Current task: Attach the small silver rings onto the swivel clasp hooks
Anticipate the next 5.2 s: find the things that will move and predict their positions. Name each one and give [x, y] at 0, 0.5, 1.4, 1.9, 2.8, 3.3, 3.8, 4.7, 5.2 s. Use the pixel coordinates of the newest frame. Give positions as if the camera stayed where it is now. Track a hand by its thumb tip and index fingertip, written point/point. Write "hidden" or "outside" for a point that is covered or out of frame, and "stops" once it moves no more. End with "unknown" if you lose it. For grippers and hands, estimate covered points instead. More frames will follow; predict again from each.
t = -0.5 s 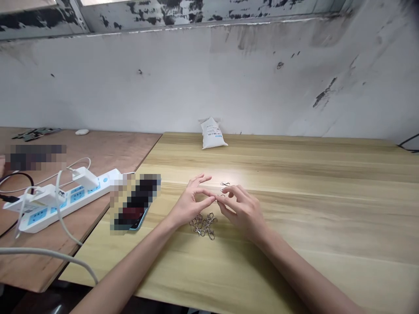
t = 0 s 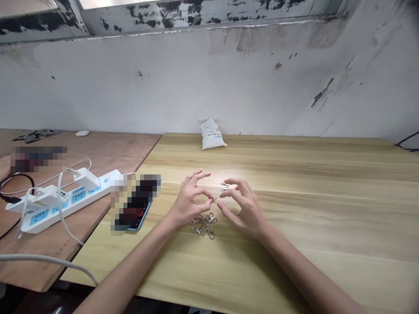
silver swivel clasp hook: [217, 201] [217, 200] [220, 191] stops
silver swivel clasp hook: hidden hidden [210, 220] [213, 212] [213, 212] [212, 213] [212, 213] [213, 211] [215, 209]
left hand: [211, 199]/[213, 202] [210, 199]/[211, 203] [198, 189]/[199, 190] [214, 205]/[218, 206] [216, 204]/[219, 200] [216, 204]/[215, 203] [217, 203]/[218, 205] stops
right hand: [221, 203]/[219, 198] [221, 199]/[221, 200] [213, 225]/[209, 220] [223, 204]/[223, 208] [221, 205]/[217, 207] [220, 205]/[221, 210] [219, 202]/[218, 207] [220, 203]/[213, 203] [218, 201]/[213, 200]

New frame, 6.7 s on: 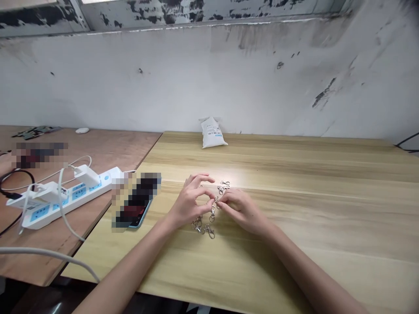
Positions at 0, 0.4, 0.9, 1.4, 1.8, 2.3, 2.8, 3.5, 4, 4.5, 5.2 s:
silver swivel clasp hook: [213, 212] [212, 212] [212, 212] [216, 199] stops
left hand: [212, 198]/[214, 202] [210, 199]/[210, 203] [200, 190]/[201, 191] [210, 200]/[212, 202] [213, 199]/[216, 198] [213, 198]/[216, 201] [211, 198]/[214, 201] [214, 198]/[215, 200] [213, 198]/[214, 199] [214, 197]/[217, 197] [215, 197]/[218, 199]
right hand: [219, 203]/[219, 209] [219, 200]/[214, 204] [219, 204]/[213, 199] [220, 199]/[218, 202] [219, 198]/[219, 201] [219, 195]/[219, 199] [221, 194]/[218, 196] [221, 196]/[216, 193] [218, 200]/[214, 199] stops

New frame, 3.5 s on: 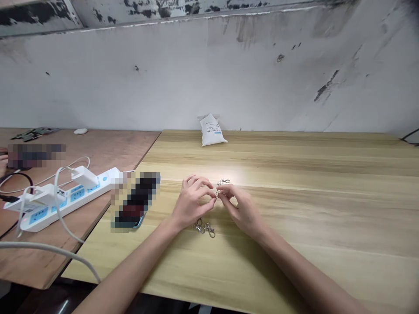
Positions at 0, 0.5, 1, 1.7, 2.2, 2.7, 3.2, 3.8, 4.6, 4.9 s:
right hand: [221, 195]/[216, 191] [218, 199]/[213, 198] [215, 198]/[216, 198] [217, 197]/[214, 197] [220, 198]/[215, 198] [216, 198]/[212, 195] [220, 192]/[222, 204] [215, 195]/[215, 208] [220, 193]/[218, 204] [220, 193]/[217, 203]

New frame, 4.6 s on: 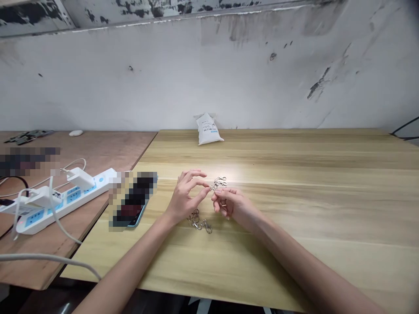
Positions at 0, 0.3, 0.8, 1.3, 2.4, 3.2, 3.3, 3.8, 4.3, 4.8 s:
silver swivel clasp hook: [208, 227] [208, 227] [208, 227] [207, 223] [213, 192] [210, 195] [208, 196] [212, 192] stops
left hand: [208, 188]/[209, 189] [208, 189]/[209, 194] [196, 185]/[194, 187] [194, 185]/[195, 186] [209, 193]/[213, 191] [205, 191]/[208, 192] [205, 191]/[207, 193] [210, 195]/[213, 195] stops
right hand: [215, 190]/[214, 201] [215, 191]/[213, 200] [222, 188]/[223, 196] [213, 220]/[210, 226] [214, 191]/[212, 194] [211, 199]/[209, 200] [211, 201]/[208, 204] [214, 193]/[215, 195] [214, 195]/[214, 196] [217, 195]/[214, 198]

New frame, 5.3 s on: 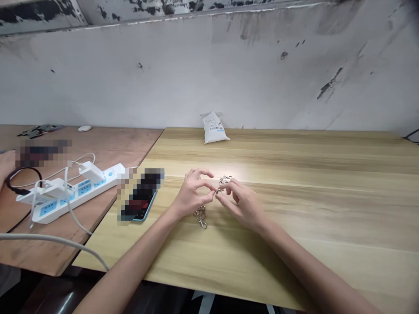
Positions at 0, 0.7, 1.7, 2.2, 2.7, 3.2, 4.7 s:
silver swivel clasp hook: hidden hidden [215, 199] [218, 192] [218, 187] [218, 189] [216, 195]
right hand: [220, 195]/[219, 193] [224, 191]/[217, 191] [218, 198]/[216, 203] [221, 189]/[214, 193] [220, 190]/[219, 195] [220, 191]/[215, 195] [217, 196]/[216, 199]

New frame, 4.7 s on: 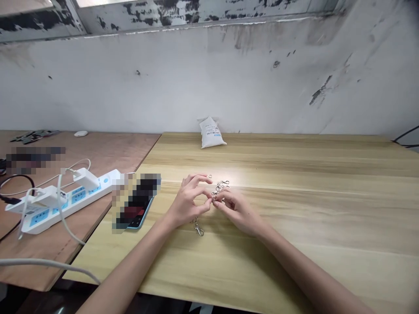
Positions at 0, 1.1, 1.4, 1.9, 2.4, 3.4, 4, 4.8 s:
silver swivel clasp hook: [213, 201] [211, 203] [205, 204] [212, 195] hidden hidden hidden hidden
silver swivel clasp hook: hidden [195, 215] [195, 215] [195, 215] [195, 214] [210, 205] [215, 194] [215, 194]
bunch of silver clasp hooks: [222, 186] [222, 186] [221, 187] [227, 183] [227, 181] stops
left hand: [210, 198]/[212, 201] [199, 191]/[199, 194] [201, 186]/[203, 179] [202, 187]/[208, 181] [191, 206]/[195, 209] [209, 199]/[212, 201] [213, 194]/[216, 196] [210, 193]/[212, 194]
right hand: [214, 202]/[213, 205] [217, 205]/[214, 207] [214, 207]/[207, 198] [215, 207]/[210, 194] [223, 195]/[218, 190] [213, 205]/[210, 208] [216, 200]/[215, 203] [215, 198]/[216, 203]

